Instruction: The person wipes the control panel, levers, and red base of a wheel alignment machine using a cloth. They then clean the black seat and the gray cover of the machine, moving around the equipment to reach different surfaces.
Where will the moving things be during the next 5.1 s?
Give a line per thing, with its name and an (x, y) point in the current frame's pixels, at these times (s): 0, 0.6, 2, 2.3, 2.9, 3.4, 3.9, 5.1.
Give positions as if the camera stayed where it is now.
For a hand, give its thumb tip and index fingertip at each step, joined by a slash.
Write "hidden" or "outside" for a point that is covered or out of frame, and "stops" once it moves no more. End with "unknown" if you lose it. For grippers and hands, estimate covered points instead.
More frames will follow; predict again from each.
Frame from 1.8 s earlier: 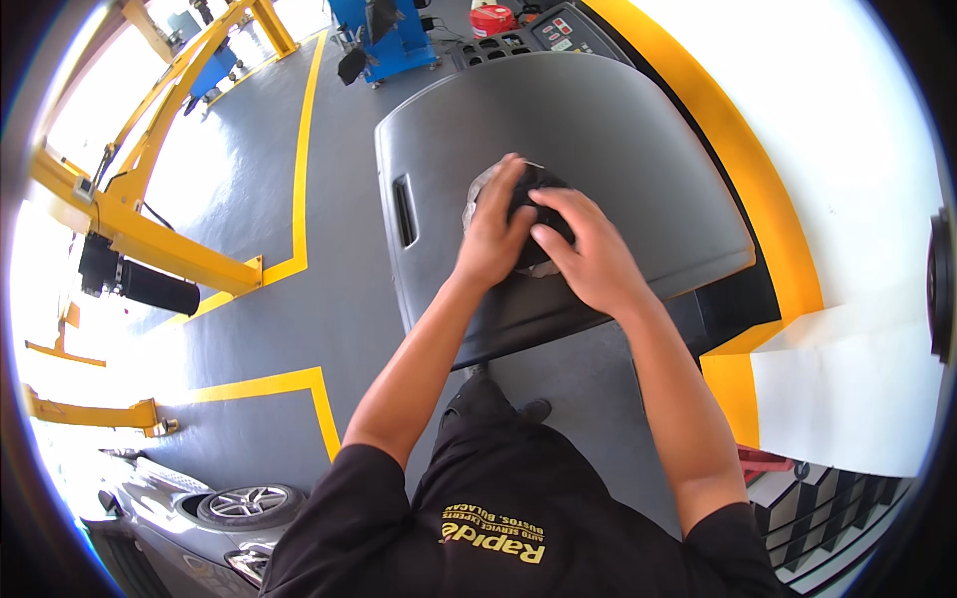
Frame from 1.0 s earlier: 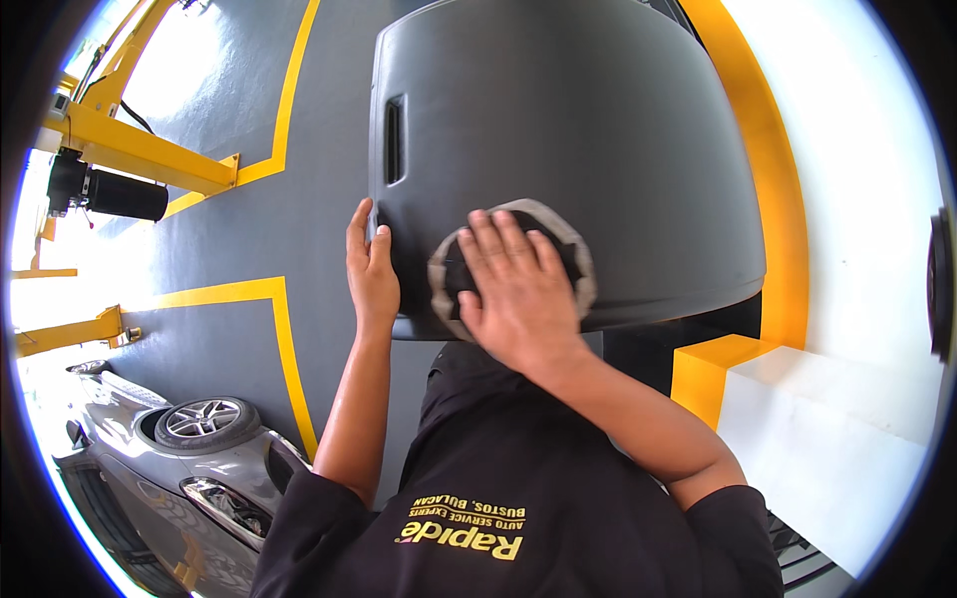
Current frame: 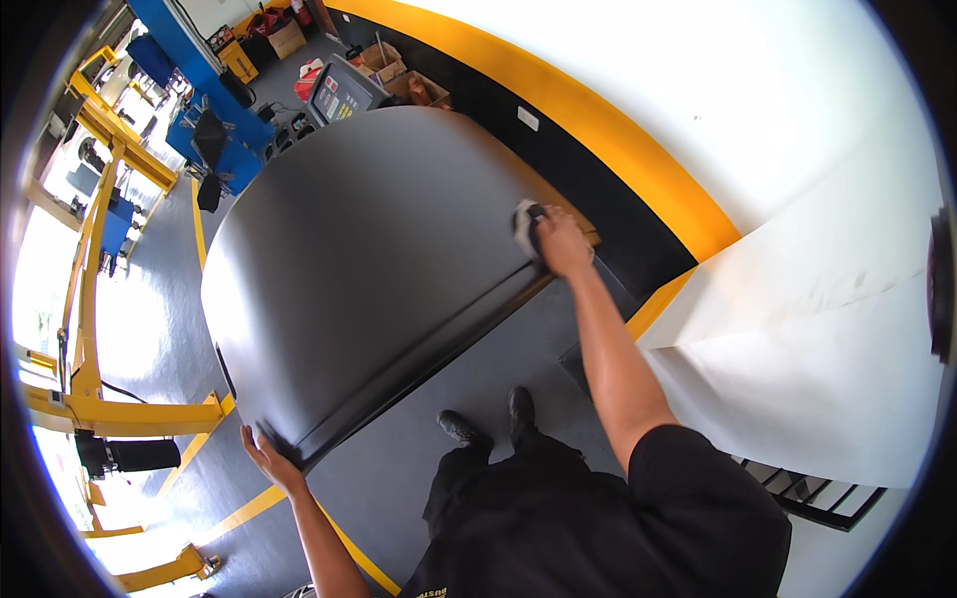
round black and gray cloth: (532, 230) (311, 402) (375, 261) (288, 387) (269, 357) (477, 178) (481, 148) (240, 285)
dark gray wheel balancer hood: (381, 269) (376, 270) (364, 297) (362, 280) (385, 286) stops
left hand: (256, 435)/(243, 424) (275, 435)/(270, 424) (272, 449)/(271, 431) (260, 456)/(258, 437) (242, 432)/(243, 418) (241, 352)/(240, 342) (251, 361)/(250, 354) (233, 372)/(234, 362)
right hand: (539, 220)/(547, 205) (296, 438)/(281, 405) (362, 270)/(354, 227) (282, 416)/(264, 385) (260, 381)/(247, 350) (474, 171)/(480, 153) (472, 143)/(477, 130) (226, 308)/(223, 284)

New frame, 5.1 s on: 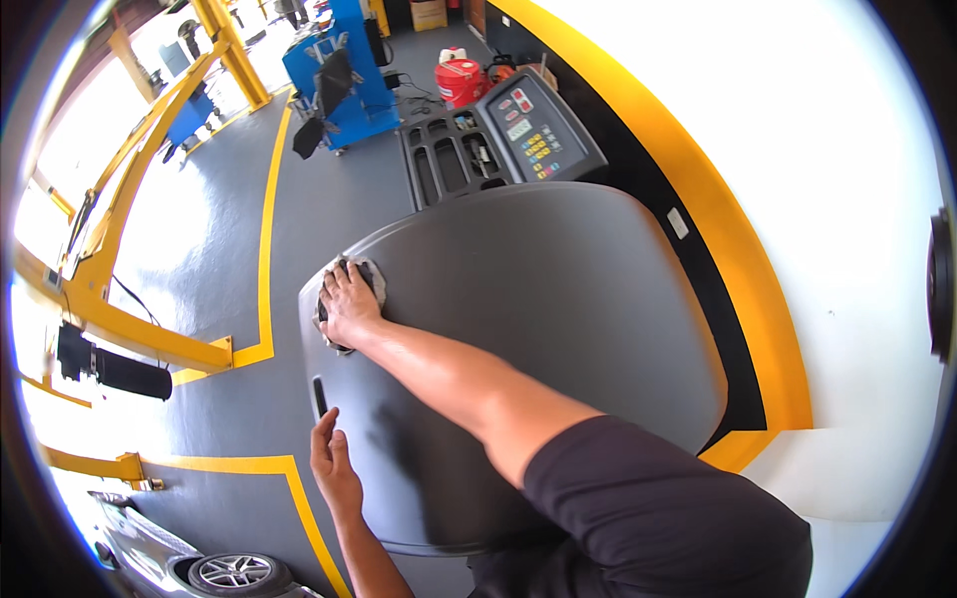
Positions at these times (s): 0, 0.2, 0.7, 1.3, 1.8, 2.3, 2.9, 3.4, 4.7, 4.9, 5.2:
round black and gray cloth: (350, 302) (451, 273) (644, 248) (576, 206) (363, 262) (340, 358) (420, 500) (673, 583) (845, 376) (851, 363) (838, 356)
dark gray wheel balancer hood: (523, 351) (523, 351) (523, 351) (523, 351) (523, 351) (523, 351) (501, 335) (565, 366) (824, 305) (831, 301) (840, 279)
left hand: (336, 431)/(334, 413) (339, 411)/(333, 395) (402, 355)/(396, 336) (375, 379)/(368, 360) (333, 458)/(329, 441) (324, 519)/(321, 506) (354, 490)/(371, 494) outside/(301, 559) outside (808, 582)/(814, 568) (783, 563)/(820, 544)
right hand: (324, 324)/(325, 289) (416, 284)/(421, 238) (655, 239)/(651, 237) (561, 193)/(565, 177) (332, 281)/(340, 253) (332, 387)/(345, 372) (423, 536)/(384, 521) outside/(652, 577) (893, 337)/(890, 318) (889, 333)/(886, 317) (874, 323)/(870, 309)

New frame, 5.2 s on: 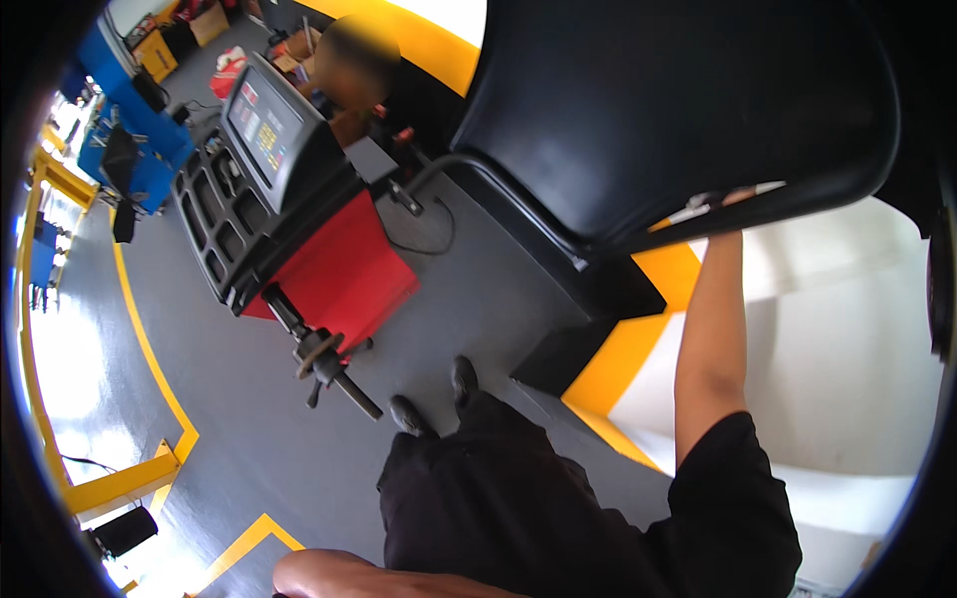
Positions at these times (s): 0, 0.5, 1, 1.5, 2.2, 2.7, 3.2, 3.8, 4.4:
round black and gray cloth: (703, 200) (611, 268) (538, 317) (316, 398) (202, 475) (119, 402) (102, 272) (159, 143) (227, 110)
dark gray wheel balancer hood: (673, 112) (638, 90) (594, 94) stops
left hand: outside outside outside/(535, 591) (342, 587)/(337, 577) (211, 490)/(217, 480) (144, 396)/(126, 375) (97, 261)/(109, 254) (170, 133)/(172, 150) (231, 92)/(238, 109)
right hand: (742, 152)/(731, 136) (723, 152)/(711, 141) (545, 289)/(533, 299) (294, 368)/(293, 384) (189, 454)/(196, 468) (105, 369)/(109, 373) (108, 251)/(113, 250) (138, 139)/(154, 136) (155, 130)/(163, 129)

